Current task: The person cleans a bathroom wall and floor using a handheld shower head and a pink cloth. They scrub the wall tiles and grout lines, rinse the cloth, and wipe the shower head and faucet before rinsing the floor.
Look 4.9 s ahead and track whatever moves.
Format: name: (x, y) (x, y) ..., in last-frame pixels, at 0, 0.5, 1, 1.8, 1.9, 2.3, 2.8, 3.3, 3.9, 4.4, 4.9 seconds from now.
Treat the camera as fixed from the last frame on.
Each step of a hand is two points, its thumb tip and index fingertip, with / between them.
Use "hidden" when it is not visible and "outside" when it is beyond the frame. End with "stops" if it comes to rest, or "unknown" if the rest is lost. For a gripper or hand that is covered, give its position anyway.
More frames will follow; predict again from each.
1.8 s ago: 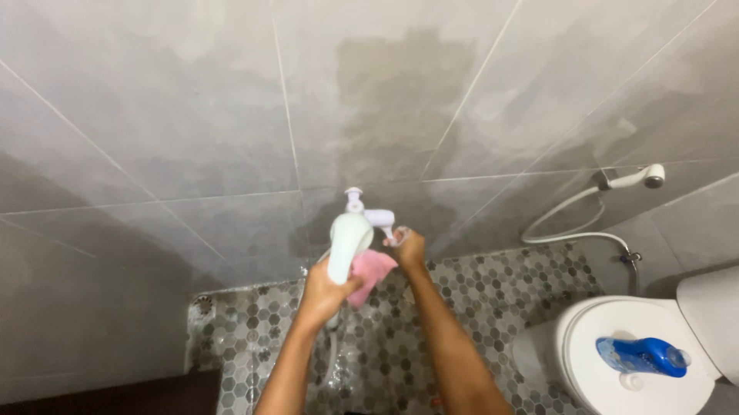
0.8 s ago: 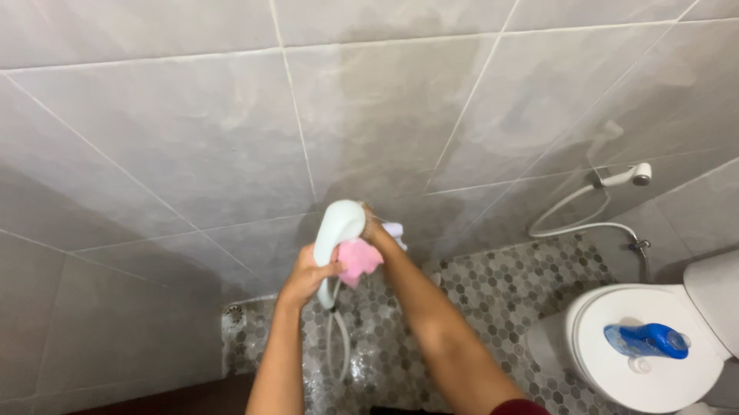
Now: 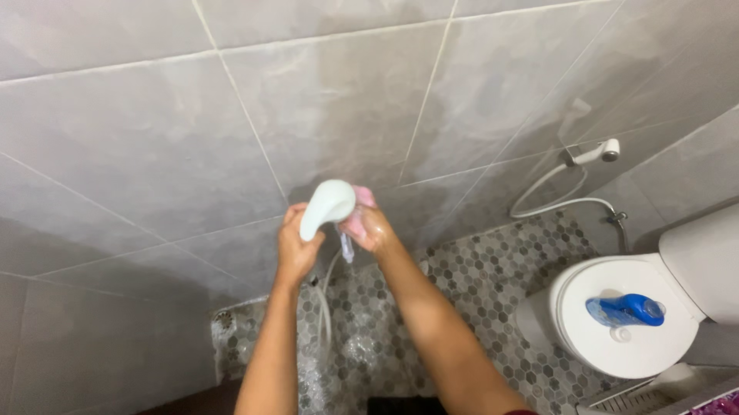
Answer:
white handheld shower head: (323, 207) (324, 201) (318, 206) (329, 210) (335, 210) (352, 207) (354, 221) (355, 235) (363, 236) (409, 236) (432, 244)
pink cloth: (359, 213) (351, 218) hidden hidden hidden (375, 234) (403, 250) (392, 229) (447, 268) (490, 299) (634, 348)
left hand: (318, 235)/(320, 212) (317, 224)/(320, 203) (313, 229)/(315, 213) (320, 231)/(321, 215) (326, 230)/(329, 214) (348, 229)/(343, 215) (355, 246)/(351, 230) (355, 257)/(349, 242) (362, 258)/(356, 243) (421, 252)/(408, 247) (448, 258)/(433, 251)
right hand: (355, 195)/(342, 192) (342, 185)/(331, 184) (339, 205)/(333, 199) (336, 211)/(345, 202) (339, 211)/(345, 196) (369, 237)/(365, 230) (393, 250)/(391, 245) (385, 210)/(378, 224) (373, 237)/(374, 232) (482, 293)/(483, 296) (599, 363)/(592, 361)

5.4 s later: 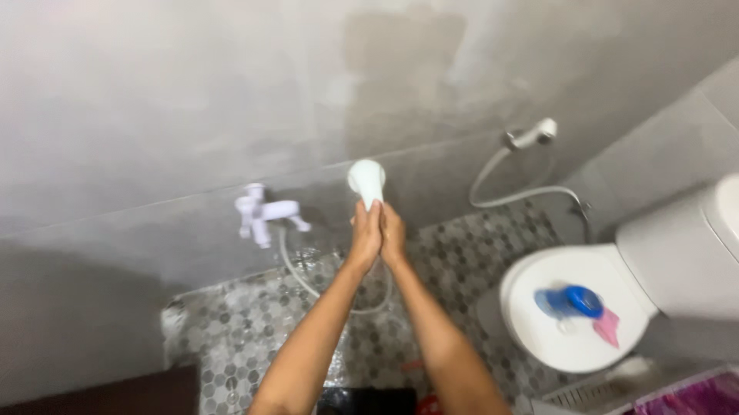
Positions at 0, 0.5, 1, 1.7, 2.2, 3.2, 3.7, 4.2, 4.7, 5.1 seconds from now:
white handheld shower head: (368, 187) (290, 172) (304, 160) (195, 90) (286, 108) outside (322, 145) (296, 185) (330, 244) (402, 265)
pink cloth: (607, 327) (607, 327) (607, 327) (607, 327) (607, 327) (607, 327) (607, 327) (607, 327) (607, 327) (552, 286)
left hand: (375, 203)/(374, 206) (276, 181)/(283, 178) (305, 180)/(307, 178) (275, 196)/(279, 187) (234, 191)/(237, 181) (239, 183)/(243, 174) (277, 207)/(281, 204) (292, 201)/(303, 208) (339, 259)/(322, 256) (403, 278)/(397, 269)
right hand: (379, 205)/(374, 205) (304, 167)/(308, 198) (308, 172)/(322, 188) (204, 122)/(220, 112) (296, 132)/(312, 146) (252, 12)/(277, 57) (324, 164)/(332, 175) (297, 202)/(299, 207) (461, 314)/(459, 315) (531, 299)/(541, 290)

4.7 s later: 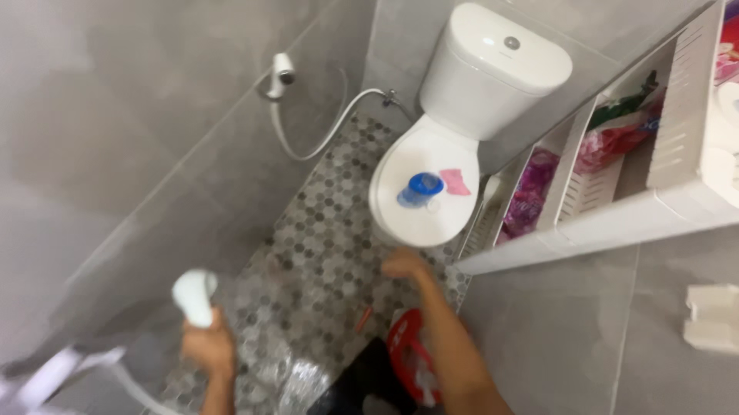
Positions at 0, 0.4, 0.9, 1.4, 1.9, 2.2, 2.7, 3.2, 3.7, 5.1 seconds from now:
white handheld shower head: (194, 297) (301, 247) (352, 230) (130, 329) outside hidden hidden hidden hidden hidden
pink cloth: (455, 182) (442, 169) (403, 224) (234, 305) (72, 343) outside outside hidden hidden hidden
left hand: (218, 305)/(196, 317) (309, 259)/(300, 254) (356, 244)/(350, 237) (150, 342)/(135, 337) outside unknown
right hand: (381, 254)/(380, 255) (436, 185)/(439, 172) (398, 240)/(395, 230) (228, 254)/(225, 255) (97, 292)/(94, 285) outside outside outside unknown

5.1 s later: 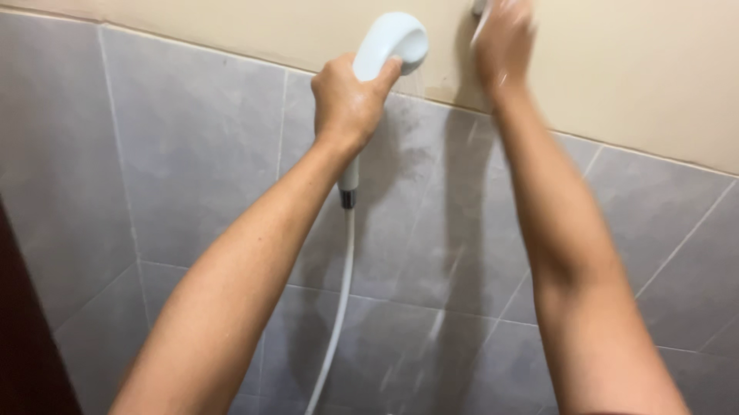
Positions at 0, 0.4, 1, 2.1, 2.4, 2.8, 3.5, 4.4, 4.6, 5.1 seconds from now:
white handheld shower head: (381, 44) hidden hidden (375, 261) (421, 189) (476, 196) (412, 350) (409, 389) (406, 402) (406, 356)
pink cloth: hidden (404, 280) (400, 282) (407, 362) (421, 237) (455, 303) (393, 403) hidden hidden hidden
right hand: (494, 11)/(495, 12) (412, 289)/(396, 266) (416, 291)/(391, 277) (424, 367)/(402, 358) (441, 254)/(430, 235) (453, 298)/(441, 279) (386, 398)/(383, 392) (379, 408)/(378, 401) (379, 406)/(377, 398) (397, 372)/(400, 362)

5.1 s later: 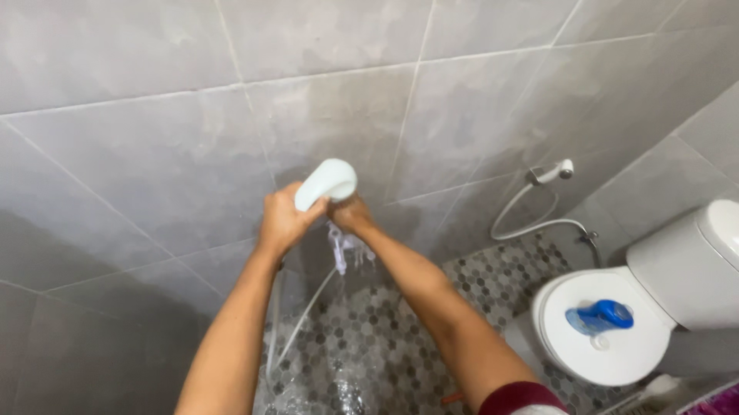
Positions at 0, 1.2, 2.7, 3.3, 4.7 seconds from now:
white handheld shower head: (322, 183) (460, 272) outside outside (82, 210)
left hand: (326, 196)/(315, 190) (464, 282)/(449, 277) (290, 338)/(296, 320) (314, 355)/(317, 338) (299, 377)/(303, 363)
right hand: (326, 197)/(327, 187) (530, 352)/(532, 362) outside (137, 1)/(187, 54) (143, 214)/(171, 221)

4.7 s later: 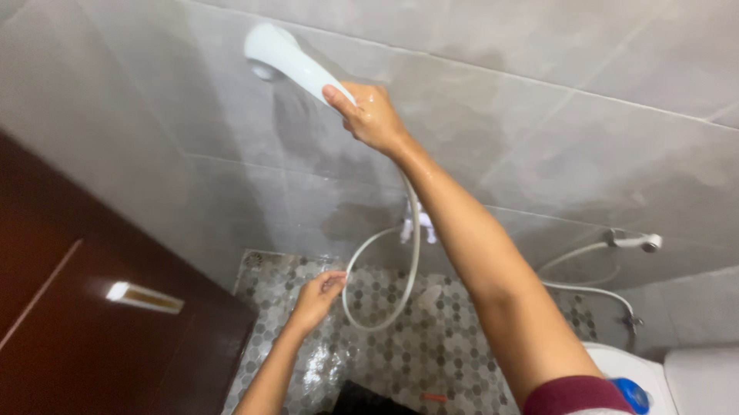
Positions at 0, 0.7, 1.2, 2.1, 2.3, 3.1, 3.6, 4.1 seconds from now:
white handheld shower head: (296, 65) outside (455, 182) (423, 205) (419, 208) (375, 216) (380, 234) (388, 257)
left hand: (342, 282)/(346, 276) (314, 301)/(317, 293) (367, 282)/(369, 278) (404, 208)/(401, 201) (403, 208)/(398, 206) (387, 223)/(377, 222) (388, 243)/(372, 231) (398, 261)/(382, 255)
right hand: (332, 85)/(335, 103) (319, 30)/(330, 56) (473, 203)/(470, 218) (443, 223)/(435, 234) (436, 226)/(428, 234) (440, 234)/(437, 237) (424, 216)/(442, 204) (422, 218)/(412, 195)

